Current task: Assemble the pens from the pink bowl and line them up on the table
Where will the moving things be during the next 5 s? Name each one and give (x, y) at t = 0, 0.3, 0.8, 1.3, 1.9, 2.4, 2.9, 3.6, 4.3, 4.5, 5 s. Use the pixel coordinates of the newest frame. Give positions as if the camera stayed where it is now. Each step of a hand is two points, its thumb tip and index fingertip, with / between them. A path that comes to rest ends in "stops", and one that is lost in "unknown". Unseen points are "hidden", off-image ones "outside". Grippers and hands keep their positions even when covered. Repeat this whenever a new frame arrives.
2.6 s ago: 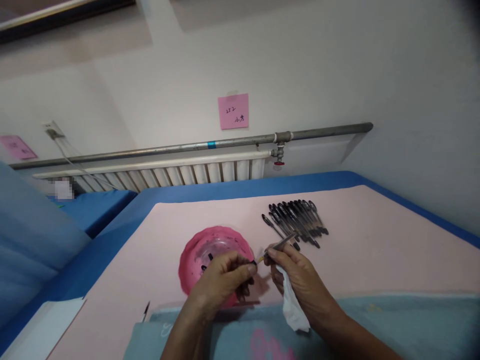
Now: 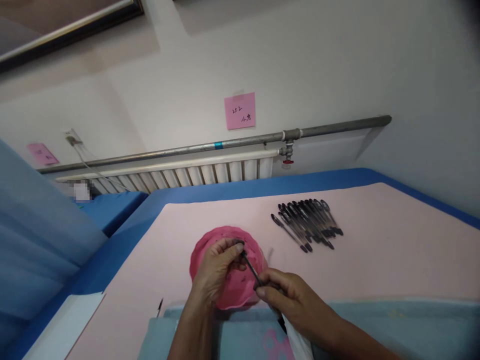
clear pen barrel with black refill: (261, 284) (266, 282) (275, 260) (272, 264) (260, 279) (263, 274) (260, 276) (260, 278) (266, 290) (263, 285) (263, 278)
crumpled white tissue: (299, 342) (304, 338) (306, 314) (305, 325) (299, 338) (294, 333) (293, 340) (293, 337) (305, 337) (297, 338) (294, 337)
black pen end plug: (283, 324) (287, 318) (291, 289) (288, 295) hidden hidden hidden hidden (286, 327) (281, 318) (283, 319)
black pen grip sleeve: (242, 251) (249, 253) (262, 237) (258, 243) (246, 259) (247, 256) (243, 253) (244, 255) (251, 262) stops
silver pen tip cone: hidden hidden (237, 264) (238, 256) (239, 246) (240, 247) (237, 245) (239, 247) (246, 252) (244, 250) (247, 247)
left hand: (245, 243)/(243, 245) (253, 249)/(249, 254) (235, 249)/(239, 251) unknown
right hand: (259, 289)/(265, 296) (261, 282)/(266, 285) (270, 257)/(280, 271) (267, 263)/(274, 273) (259, 283)/(263, 291) (261, 274)/(264, 283) (260, 284)/(261, 287) (260, 286)/(263, 289) (263, 282)/(265, 291) (259, 287)/(262, 286) (260, 283)/(265, 286)

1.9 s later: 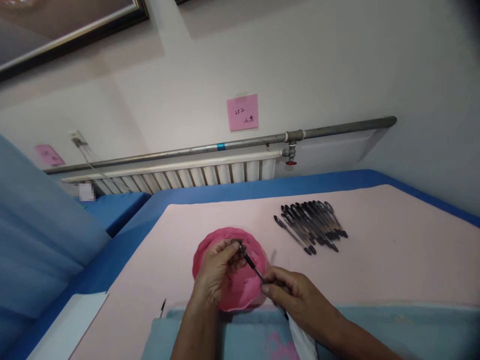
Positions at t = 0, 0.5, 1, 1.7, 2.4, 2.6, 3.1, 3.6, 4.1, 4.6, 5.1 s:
clear pen barrel with black refill: (263, 281) (266, 276) (263, 278) (263, 280) (270, 292) (267, 287) (266, 280) (267, 277) (268, 286) (264, 287) (265, 277)
crumpled white tissue: (303, 342) (299, 337) (298, 344) (297, 340) (310, 341) (302, 341) (298, 340) (297, 334) (305, 339) (304, 342) (302, 337)
black pen end plug: hidden hidden hidden hidden (290, 330) (285, 321) (287, 322) (288, 324) (290, 326) (289, 327) hidden
silver pen tip cone: (241, 247) (243, 248) (240, 247) (242, 248) (249, 253) (247, 252) (250, 249) (252, 246) (247, 251) (244, 258) hidden
clear pen cap with black clip: hidden hidden hidden hidden hidden hidden hidden hidden (230, 244) (233, 243) (245, 248)
left hand: (243, 242)/(239, 243) (247, 243)/(244, 246) (243, 240)/(239, 244) (245, 242)/(242, 247) (251, 248)/(251, 253) (250, 246)/(249, 250) (243, 246)/(244, 252) unknown
right hand: (262, 285)/(267, 293) (264, 276)/(267, 285) (263, 286)/(264, 289) (264, 288)/(266, 291) (266, 284)/(269, 293) (262, 290)/(266, 288) (264, 285)/(268, 288) (265, 280)/(269, 285) (266, 286)/(263, 288) (264, 293)/(265, 298) (265, 285)/(270, 280)

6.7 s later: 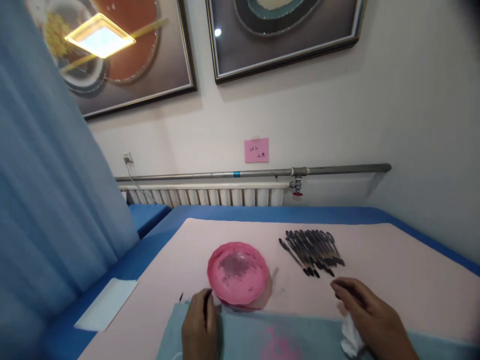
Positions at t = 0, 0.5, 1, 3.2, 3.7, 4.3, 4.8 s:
crumpled white tissue: (351, 337) outside outside hidden outside outside outside
left hand: (208, 299)/(210, 289) (195, 339)/(202, 324) (196, 340)/(201, 324) (141, 357)/(145, 344) (197, 344)/(194, 317) (217, 357)/(218, 327) (217, 357)/(215, 327)

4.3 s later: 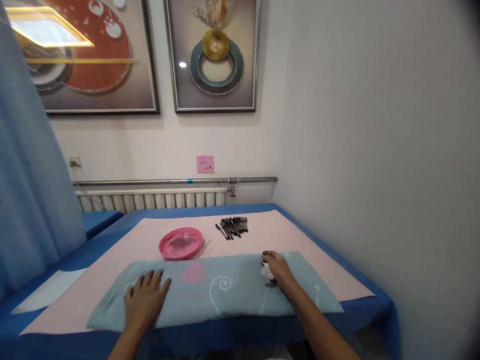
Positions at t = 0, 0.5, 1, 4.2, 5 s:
crumpled white tissue: (267, 271) (310, 293) (312, 279) (263, 276) hidden
left hand: (165, 286)/(167, 275) (165, 285)/(165, 274) (167, 280)/(163, 269) (136, 272)/(144, 264) (141, 275)/(145, 265)
right hand: (261, 253)/(262, 251) (302, 266)/(303, 262) (305, 258)/(304, 259) (260, 255)/(257, 255) unknown

